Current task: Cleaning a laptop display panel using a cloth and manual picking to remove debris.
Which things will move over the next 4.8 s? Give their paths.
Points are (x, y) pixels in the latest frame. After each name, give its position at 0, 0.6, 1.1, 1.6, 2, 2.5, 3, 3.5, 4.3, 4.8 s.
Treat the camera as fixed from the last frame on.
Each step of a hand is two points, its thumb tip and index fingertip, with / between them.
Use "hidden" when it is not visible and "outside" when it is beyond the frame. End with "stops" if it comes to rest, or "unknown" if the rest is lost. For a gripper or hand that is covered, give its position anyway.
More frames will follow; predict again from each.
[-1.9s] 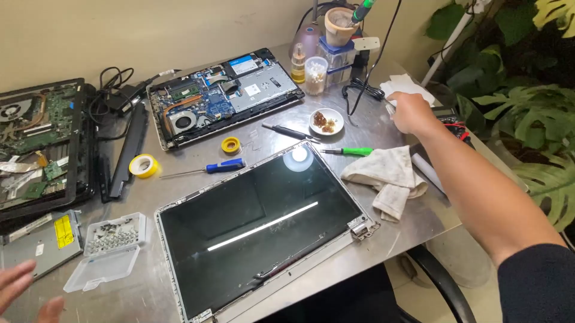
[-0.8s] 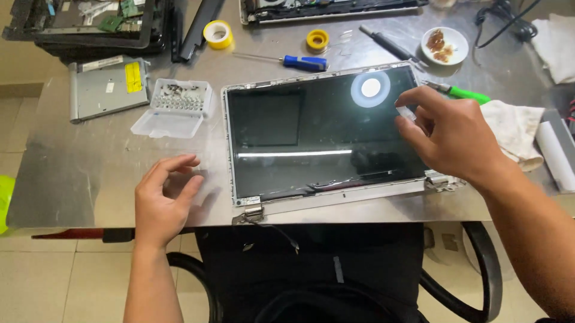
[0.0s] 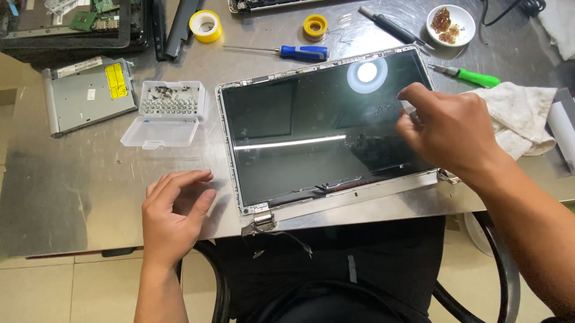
small clear spray bottle: (411, 110) (359, 128) (315, 139) (332, 122) (428, 105) (446, 139) (436, 144) (358, 171) (397, 179) (506, 89)
left hand: (214, 191)/(209, 178) (223, 182)/(219, 166) (239, 180)/(236, 155) (240, 180)/(236, 155) (242, 180)/(240, 154) (243, 178)/(242, 154) (242, 178)/(242, 154) (241, 179)/(233, 151) (241, 181)/(235, 152) (246, 181)/(246, 157)
right hand: (405, 113)/(403, 102) (355, 135)/(350, 119) (311, 148)/(307, 129) (328, 132)/(326, 112) (419, 110)/(427, 96) (434, 139)/(452, 126) (422, 142)/(442, 136) (344, 172)/(355, 162) (382, 179)/(402, 169) (488, 96)/(503, 79)

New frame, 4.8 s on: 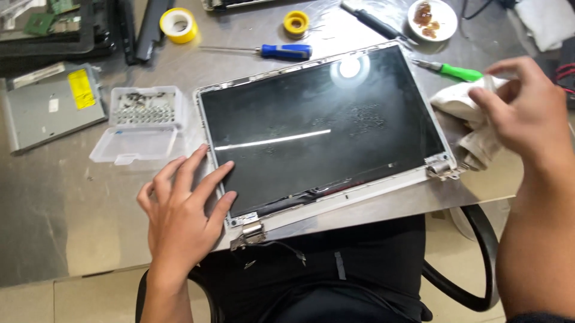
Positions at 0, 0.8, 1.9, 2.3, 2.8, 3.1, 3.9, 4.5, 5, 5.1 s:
small clear spray bottle: (491, 85) (386, 198) (305, 215) hidden hidden hidden hidden (468, 41) hidden hidden
stained white cleaning cloth: (467, 117) (467, 117) (467, 117) (467, 117) (467, 117) (467, 117) (467, 117) (470, 116) (399, 104) (346, 127)
left hand: (233, 194)/(232, 167) (235, 191)/(230, 165) (226, 193)/(223, 165) (228, 193)/(225, 165) (229, 192)/(225, 165) (228, 193)/(225, 165) (230, 194)/(225, 166) (231, 195)/(231, 167) (230, 192)/(208, 154) (232, 194)/(209, 156)
right hand: (473, 92)/(487, 75) (378, 199)/(379, 195) (296, 221)/(296, 215) (392, 160)/(395, 156) (455, 93)/(456, 98) (440, 60)/(438, 67) (427, 45)/(427, 48) (464, 109)/(478, 79) (387, 107)/(381, 79) (355, 123)/(349, 97)

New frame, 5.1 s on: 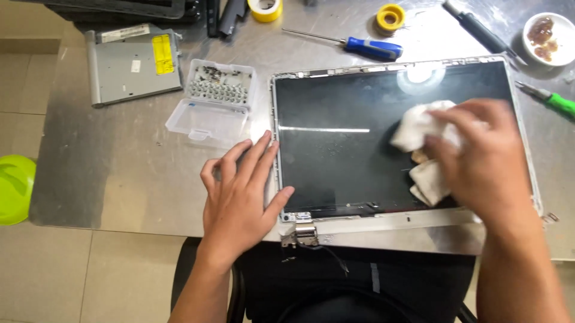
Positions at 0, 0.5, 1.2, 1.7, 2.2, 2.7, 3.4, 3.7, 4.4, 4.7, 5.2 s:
stained white cleaning cloth: (428, 144) (337, 120) (329, 141) (362, 106) (287, 122) (296, 149) (330, 186) (423, 186) (449, 147) (393, 133) (480, 98)
left hand: (291, 188)/(276, 145) (296, 191)/(276, 145) (299, 190)/(279, 142) (300, 191)/(258, 129) (309, 207)/(262, 130) (308, 210)/(259, 130) (310, 223)/(285, 145) (313, 221)/(288, 147) (311, 223)/(288, 149) stops
right hand: (438, 141)/(440, 112) (321, 158)/(318, 114) (319, 179)/(304, 146) (376, 131)/(363, 96) (294, 128)/(292, 110) (295, 179)/(296, 161) (324, 221)/(315, 210) (415, 197)/(419, 191) (427, 159)/(431, 150) (361, 173)/(341, 137) (455, 112)/(461, 85)

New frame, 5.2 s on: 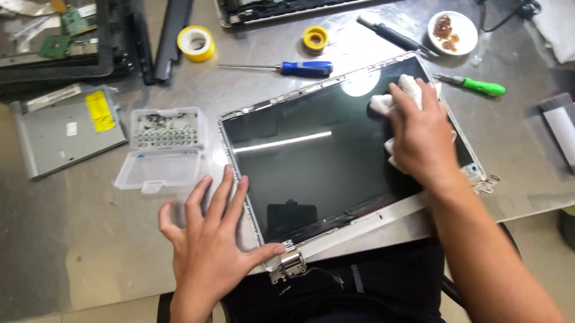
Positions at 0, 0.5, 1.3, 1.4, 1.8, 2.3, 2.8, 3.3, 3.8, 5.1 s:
stained white cleaning cloth: (400, 103) (382, 107) (327, 164) (392, 117) (307, 157) (248, 185) (239, 172) (241, 204) (248, 219) (248, 217)
left hand: (285, 250)/(246, 181) (289, 246)/(249, 178) (290, 244)/(250, 178) (290, 246)/(249, 178) (288, 246)/(247, 176) (291, 248)/(212, 171) (294, 247)/(214, 172) (296, 248)/(211, 173) (294, 249)/(210, 175) (285, 258)/(222, 182)
right hand: (388, 114)/(387, 89) (377, 127)/(357, 98) (328, 174)/(316, 157) (375, 133)/(370, 115) (311, 172)/(296, 154) (240, 207)/(240, 188) (234, 196)/(236, 186) (235, 220)/(250, 215) (242, 237)/(248, 230) (248, 231)/(248, 225)

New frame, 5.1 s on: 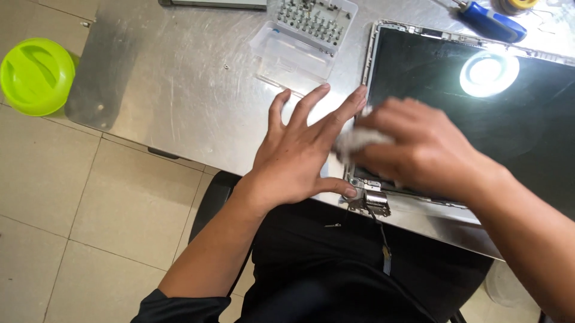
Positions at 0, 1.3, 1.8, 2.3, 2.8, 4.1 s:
stained white cleaning cloth: (359, 142) (347, 155) (345, 156) (342, 165) (344, 170) (382, 21)
left hand: (360, 201)/(359, 91) (354, 208)/(359, 94) (354, 208)/(358, 94) (351, 210)/(356, 93) (351, 207)/(351, 86) (353, 200)/(363, 111)
right hand: (351, 155)/(353, 150) (344, 175)/(358, 172) (344, 174)/(355, 163) (341, 181)/(354, 174) (342, 184)/(356, 174) (375, 45)/(380, 38)

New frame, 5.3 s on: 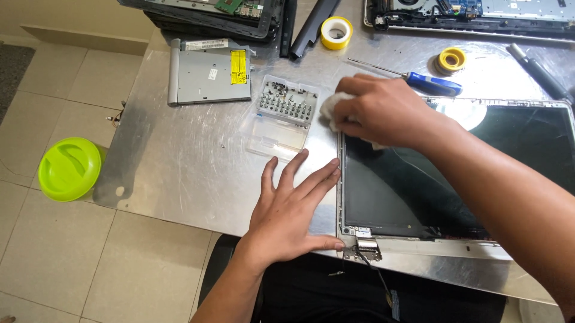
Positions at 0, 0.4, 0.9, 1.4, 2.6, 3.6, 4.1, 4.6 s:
stained white cleaning cloth: (336, 108) (335, 106) (330, 119) (333, 114) (330, 148) (476, 189) (496, 249) hidden
left hand: (343, 248)/(337, 174) (345, 249)/(338, 175) (345, 250)/(338, 174) (344, 250)/(339, 175) (344, 248)/(338, 174) (344, 244)/(342, 172) (342, 227)/(341, 171) (342, 223)/(343, 188)
right hand: (337, 125)/(340, 118) (336, 127)/(341, 120) (332, 129)/(343, 124) (334, 129)/(344, 122) (334, 162)/(337, 150) (563, 159)/(458, 130) (528, 246)/(508, 242) unknown

